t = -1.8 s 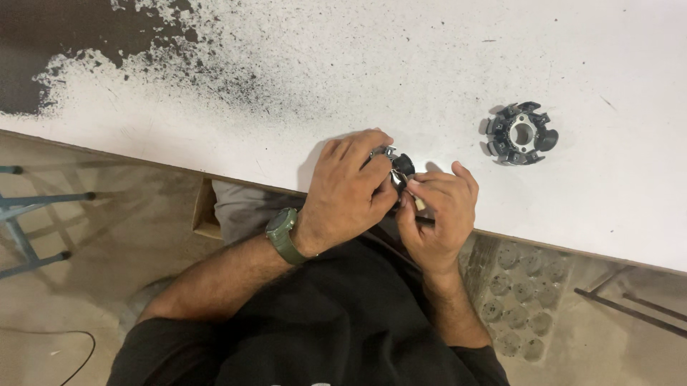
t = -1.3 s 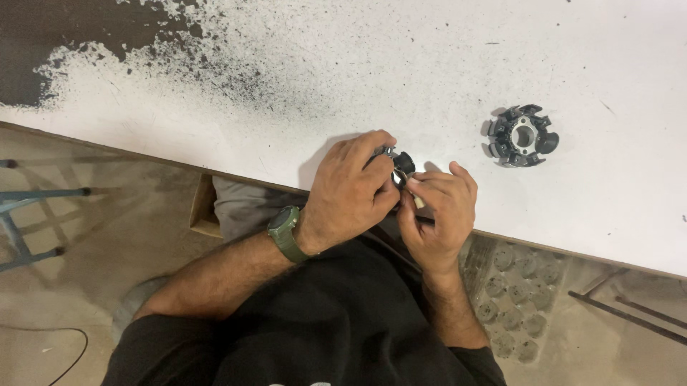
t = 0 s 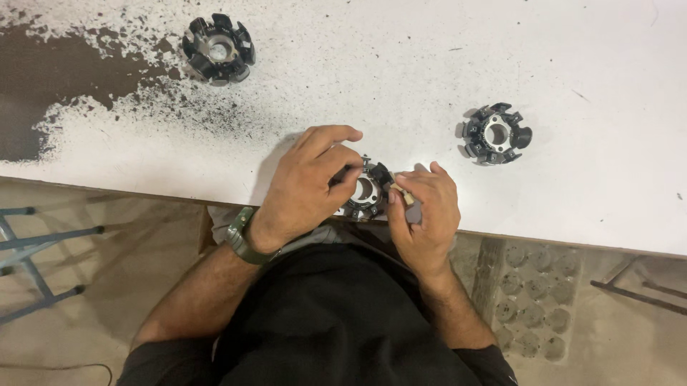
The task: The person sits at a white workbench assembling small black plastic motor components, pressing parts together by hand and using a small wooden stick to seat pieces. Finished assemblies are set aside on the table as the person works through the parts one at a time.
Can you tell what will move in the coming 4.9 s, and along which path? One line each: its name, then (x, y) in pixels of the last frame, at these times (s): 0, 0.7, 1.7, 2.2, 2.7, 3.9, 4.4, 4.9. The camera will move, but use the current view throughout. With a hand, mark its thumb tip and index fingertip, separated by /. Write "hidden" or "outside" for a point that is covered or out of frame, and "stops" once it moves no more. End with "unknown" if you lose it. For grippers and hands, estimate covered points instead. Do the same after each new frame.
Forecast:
small knife with pale wooden handle: (404, 194) (403, 193) (388, 203) (391, 205) (392, 208) (486, 170) (425, 184) (415, 197)
black motor stator with metal hub: (364, 190) (365, 193) (365, 203) (366, 203) (367, 202) (502, 142) (503, 148) (503, 148)
black motor stator with metal hub: (218, 49) (218, 49) (218, 49) (218, 49) (218, 49) (286, 107) (379, 191) (375, 189)
left hand: (359, 172)/(356, 165) (350, 191)/(353, 185) (348, 194)/(351, 181) (354, 202)/(353, 193) (359, 204)/(352, 194) (289, 164)/(266, 53) (384, 233)/(381, 162) (393, 191)/(380, 178)
right hand: (393, 190)/(400, 180) (391, 188)/(397, 177) (381, 201)/(383, 195) (384, 200)/(386, 196) (382, 201)/(385, 199) (476, 168)/(487, 159) (416, 184)/(425, 173) (402, 194)/(410, 183)

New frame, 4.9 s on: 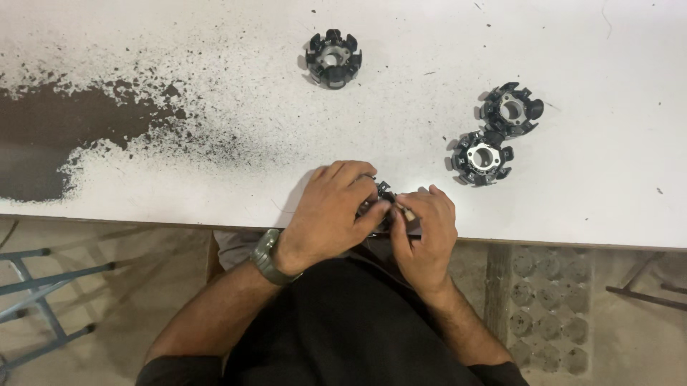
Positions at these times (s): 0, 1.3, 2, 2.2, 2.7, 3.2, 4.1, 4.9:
left hand: (383, 207)/(371, 195) (378, 204)/(373, 189) (374, 217)/(371, 208) (382, 208)/(374, 199) (375, 202)/(371, 191) (375, 205)/(372, 194) (369, 198)/(365, 184) (366, 207)/(374, 192)

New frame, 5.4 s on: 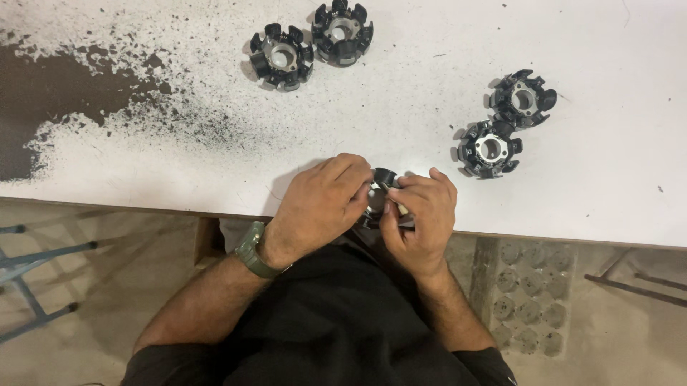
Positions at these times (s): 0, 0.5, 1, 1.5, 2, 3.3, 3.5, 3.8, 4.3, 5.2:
small knife with pale wooden handle: (398, 204) (396, 203) (402, 186) (491, 112) outside (417, 184) (401, 193) (397, 195) (393, 206) (391, 207)
black motor stator with metal hub: (489, 149) (489, 149) (489, 149) (589, 148) (674, 146) hidden hidden hidden hidden hidden
black motor stator with metal hub: (523, 100) (523, 100) (523, 100) (523, 100) outside hidden hidden hidden hidden hidden
black motor stator with metal hub: (376, 198) (378, 197) (386, 188) (470, 101) (682, 95) hidden hidden hidden hidden hidden
black motor stator with metal hub: (281, 57) (281, 57) (281, 57) (281, 57) (281, 57) (355, 182) (359, 191) stops
left hand: (367, 189)/(366, 177) (363, 196)/(363, 183) (362, 192)/(362, 178) (355, 195)/(356, 186) (356, 199)/(355, 192) (360, 218)/(364, 135) (366, 235)/(360, 162) (364, 175)/(353, 163) (365, 193)/(362, 178) (363, 193)/(358, 185)
right hand: (390, 200)/(393, 191) (389, 202)/(392, 192) (394, 184)/(394, 173) (485, 114)/(493, 98) outside (413, 190)/(424, 176) (393, 195)/(402, 181) (387, 193)/(396, 183) (383, 203)/(389, 193) (381, 205)/(388, 194)

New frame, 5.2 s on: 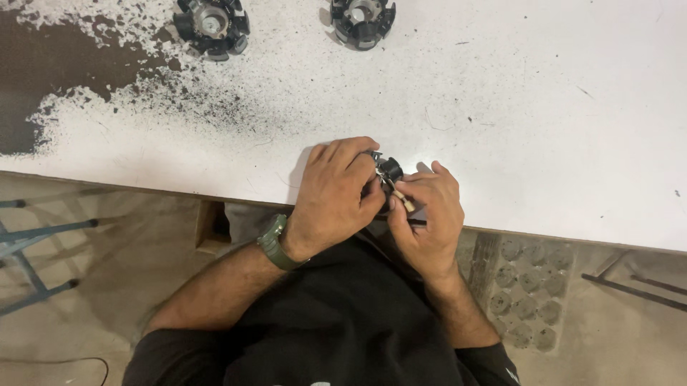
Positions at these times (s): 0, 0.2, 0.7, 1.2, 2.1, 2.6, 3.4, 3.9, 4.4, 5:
small knife with pale wooden handle: (403, 198) (402, 198) (415, 198) (408, 189) (402, 204) (576, 163) (426, 180) (427, 194) (415, 199) (418, 199)
black motor stator with metal hub: (362, 17) (362, 17) (362, 17) (362, 17) (362, 17) (366, 17) (386, 180) stops
black motor stator with metal hub: (375, 182) (375, 183) (375, 182) (374, 188) (381, 191) outside hidden hidden hidden hidden
left hand: (375, 183)/(369, 174) (374, 182)/(370, 172) (374, 178)/(369, 153) (372, 180)/(377, 166) (368, 189)/(370, 171) (356, 51)/outside (396, 181)/(383, 171) (397, 190)/(403, 161) (388, 185)/(385, 175) (387, 183)/(385, 175)
right hand: (392, 196)/(401, 186) (391, 193)/(398, 185) (405, 189)/(415, 180) (399, 185)/(406, 174) (388, 190)/(389, 185) (568, 175)/(578, 170) (416, 179)/(425, 167) (416, 189)/(425, 174) (405, 195)/(409, 181) (406, 195)/(412, 184)

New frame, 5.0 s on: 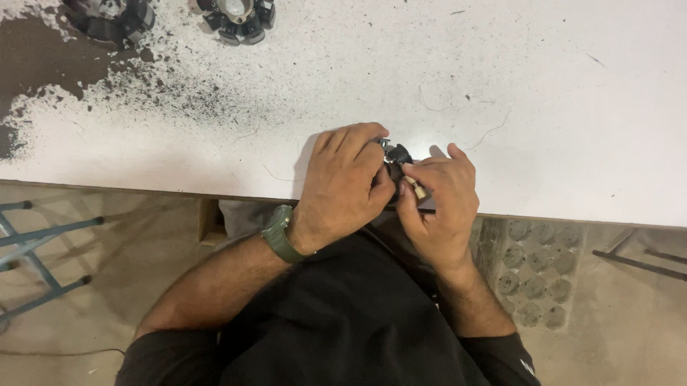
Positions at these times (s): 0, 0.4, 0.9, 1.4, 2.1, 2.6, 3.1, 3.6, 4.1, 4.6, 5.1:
small knife with pale wooden handle: (414, 184) (412, 188) (412, 189) (419, 173) (410, 183) (408, 186) (615, 150) (417, 183) (409, 146) (408, 185) (408, 180)
black motor stator with metal hub: (384, 168) (384, 170) (384, 170) (380, 170) (384, 176) (383, 178) (676, 69) hidden hidden hidden hidden
black motor stator with metal hub: (236, 10) (236, 10) (236, 10) (236, 10) (236, 10) (236, 10) (315, 101) (374, 168) stops
left hand: (381, 169)/(378, 161) (382, 170)/(379, 160) (383, 170)/(381, 160) (377, 157)/(378, 141) (372, 165)/(372, 152) (368, 175)/(367, 157) unknown
right hand: (402, 181)/(407, 169) (402, 179)/(404, 169) (403, 178)/(403, 169) (408, 168)/(412, 156) (400, 175)/(400, 164) (398, 178)/(398, 168) (599, 160)/(620, 153) (408, 182)/(416, 169) (403, 149)/(407, 131) (400, 182)/(405, 167) (398, 177)/(400, 163)

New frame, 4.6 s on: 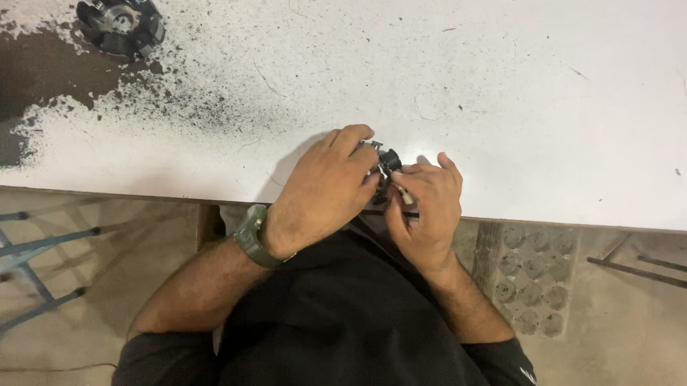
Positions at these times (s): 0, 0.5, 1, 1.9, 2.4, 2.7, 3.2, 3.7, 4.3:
small knife with pale wooden handle: (403, 192) (402, 187) (402, 190) (408, 181) (404, 189) (400, 187) (400, 189) (669, 159) (424, 170)
black motor stator with metal hub: (371, 173) (371, 173) (375, 173) (375, 178) (376, 181) (378, 180) (379, 180) (660, 101) hidden
black motor stator with metal hub: (120, 23) (120, 23) (120, 23) (120, 23) (120, 23) (120, 23) (120, 23) (127, 25) (362, 171)
left hand: (376, 180)/(373, 159) (378, 180)/(373, 168) (374, 175)/(371, 165) (373, 165)/(371, 155) (365, 172)/(365, 151) (365, 173)/(365, 151) (366, 174)/(365, 153) (176, 59)/(132, 24) (367, 209)/(372, 127)
right hand: (395, 189)/(399, 175) (393, 185)/(394, 171) (394, 184)/(393, 171) (399, 174)/(400, 163) (393, 179)/(393, 170) (390, 178)/(390, 169) (389, 177)/(388, 169) (646, 150)/(662, 143) (417, 175)/(425, 162)

